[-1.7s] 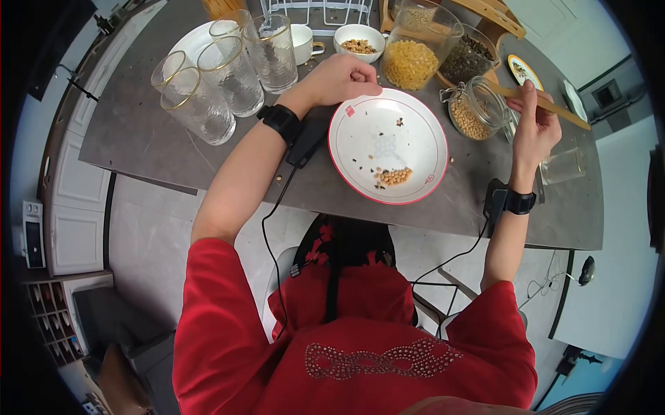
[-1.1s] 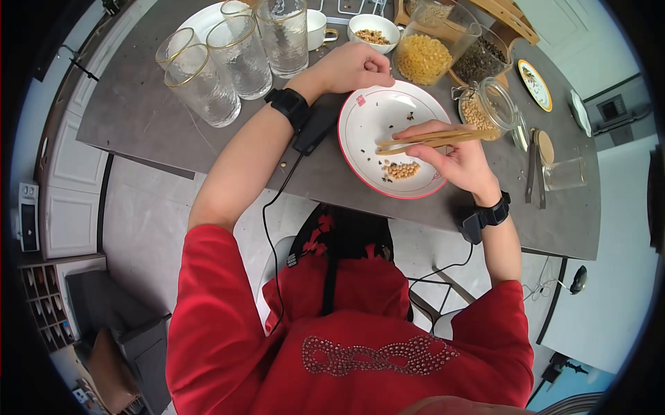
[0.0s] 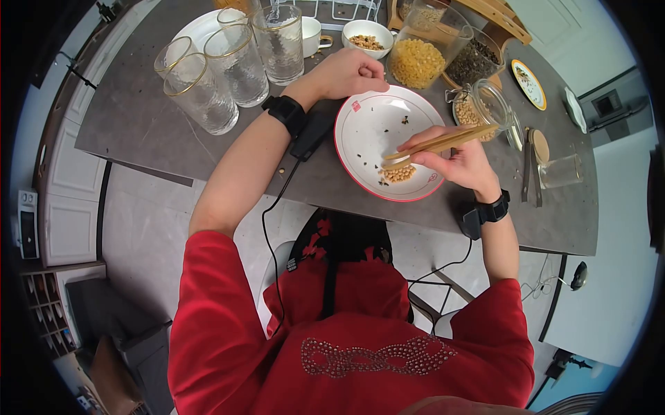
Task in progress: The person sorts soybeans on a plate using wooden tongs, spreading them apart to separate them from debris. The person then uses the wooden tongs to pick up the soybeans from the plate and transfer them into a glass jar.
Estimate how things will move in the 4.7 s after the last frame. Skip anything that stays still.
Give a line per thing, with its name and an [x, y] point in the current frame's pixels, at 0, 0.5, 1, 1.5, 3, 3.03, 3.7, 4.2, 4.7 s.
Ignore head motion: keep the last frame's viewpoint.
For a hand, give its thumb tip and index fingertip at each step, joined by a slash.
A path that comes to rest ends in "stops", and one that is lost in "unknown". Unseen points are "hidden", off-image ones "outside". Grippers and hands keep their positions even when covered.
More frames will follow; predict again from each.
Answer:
wooden tongs: [439, 143] [507, 111] [467, 136] [435, 146] [450, 134] [453, 132] [465, 119] [438, 119] [543, 112]
right hand: [412, 159]/[410, 148] [482, 100]/[477, 98] [439, 137]/[439, 127] [409, 165]/[404, 153] [422, 147]/[419, 141] [423, 144]/[420, 139] [439, 121]/[436, 106] [415, 124]/[410, 114] [529, 94]/[522, 92]

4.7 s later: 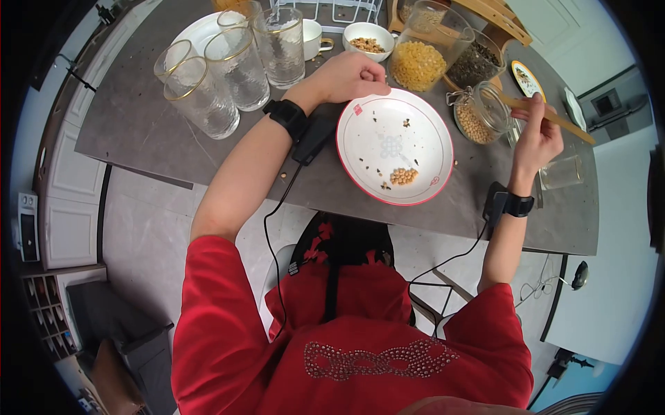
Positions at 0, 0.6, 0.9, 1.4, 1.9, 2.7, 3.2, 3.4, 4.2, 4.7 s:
wooden tongs: [544, 114] [457, 121] [452, 120] [445, 129] [490, 112] [454, 152] [453, 138] [513, 117] [457, 155] [450, 151]
right hand: [530, 97]/[523, 94] [431, 123]/[430, 113] [429, 124]/[429, 117] [419, 134]/[416, 122] [467, 103]/[461, 100] [426, 167]/[423, 159] [428, 146]/[426, 143] [495, 105]/[487, 102] [430, 173]/[424, 166] [426, 168]/[422, 163]

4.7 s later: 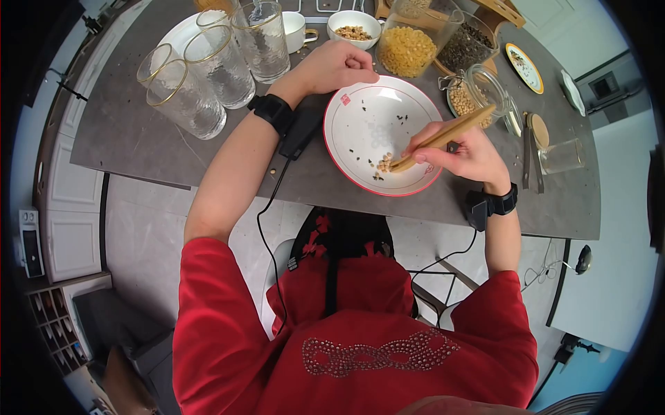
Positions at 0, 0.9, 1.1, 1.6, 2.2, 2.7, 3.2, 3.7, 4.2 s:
wooden tongs: [443, 137] [461, 127] [448, 134] [442, 130] [548, 98] [440, 118] [463, 108] [451, 124] [531, 97]
right hand: [418, 157]/[414, 151] [430, 140]/[423, 124] [422, 155]/[410, 136] [414, 149]/[408, 140] [533, 80]/[524, 80] [410, 131]/[405, 117] [432, 116]/[428, 115] [422, 142]/[419, 134] [501, 84]/[494, 81]

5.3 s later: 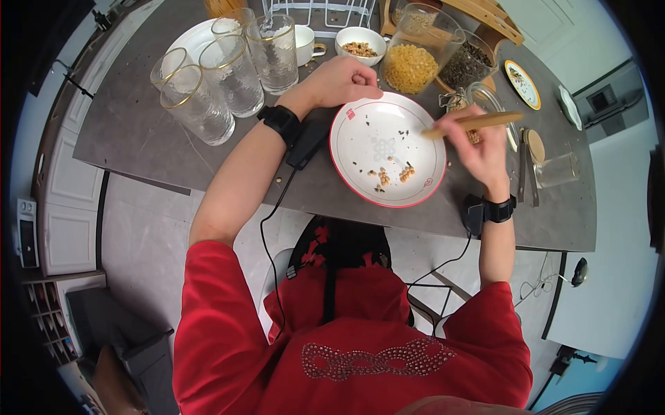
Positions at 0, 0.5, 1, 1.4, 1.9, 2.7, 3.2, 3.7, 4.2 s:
wooden tongs: [473, 123] [510, 119] [441, 141] [535, 116] [447, 146] [527, 112] [445, 155] [445, 142] [519, 113]
right hand: [447, 124]/[445, 122] [490, 109]/[479, 100] [417, 152]/[412, 143] [521, 97]/[516, 98] [421, 158]/[415, 147] [515, 96]/[509, 96] [416, 166]/[411, 156] [420, 147]/[417, 143] [502, 100]/[494, 99]

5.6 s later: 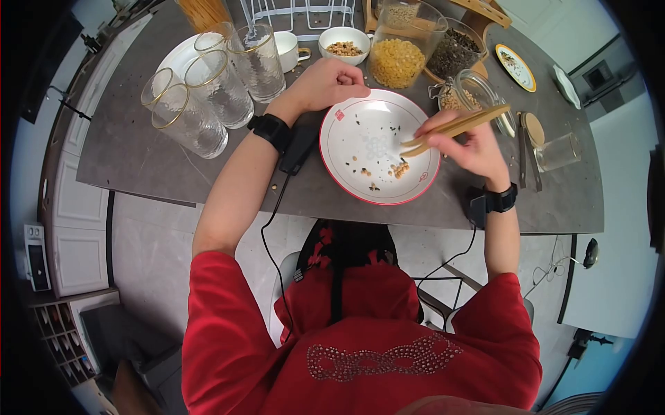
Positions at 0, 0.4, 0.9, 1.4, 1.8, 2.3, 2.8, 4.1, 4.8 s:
wooden tongs: [456, 128] [442, 130] [522, 96] [448, 138] [455, 120] [523, 95] [451, 119] [448, 127] [512, 101]
right hand: [431, 138]/[426, 131] [417, 145]/[414, 141] [507, 82]/[499, 77] [431, 157]/[424, 145] [434, 130]/[429, 120] [513, 80]/[507, 78] [427, 131]/[427, 122] [422, 142]/[420, 134] [498, 87]/[492, 84]

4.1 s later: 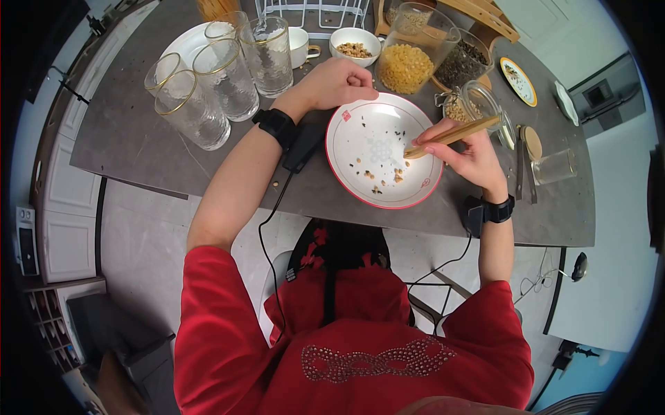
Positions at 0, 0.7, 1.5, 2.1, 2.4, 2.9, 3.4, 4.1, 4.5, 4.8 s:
wooden tongs: [452, 136] [516, 116] [469, 127] [484, 127] [445, 148] [517, 120] [515, 117] [476, 125] [520, 111] [464, 141]
right hand: [426, 149]/[424, 141] [504, 101]/[498, 97] [442, 128]/[440, 127] [464, 129]/[458, 118] [420, 168]/[414, 155] [492, 103]/[487, 105] [498, 99]/[493, 98] [448, 125]/[448, 120] [499, 95]/[498, 95] [441, 149]/[438, 135]

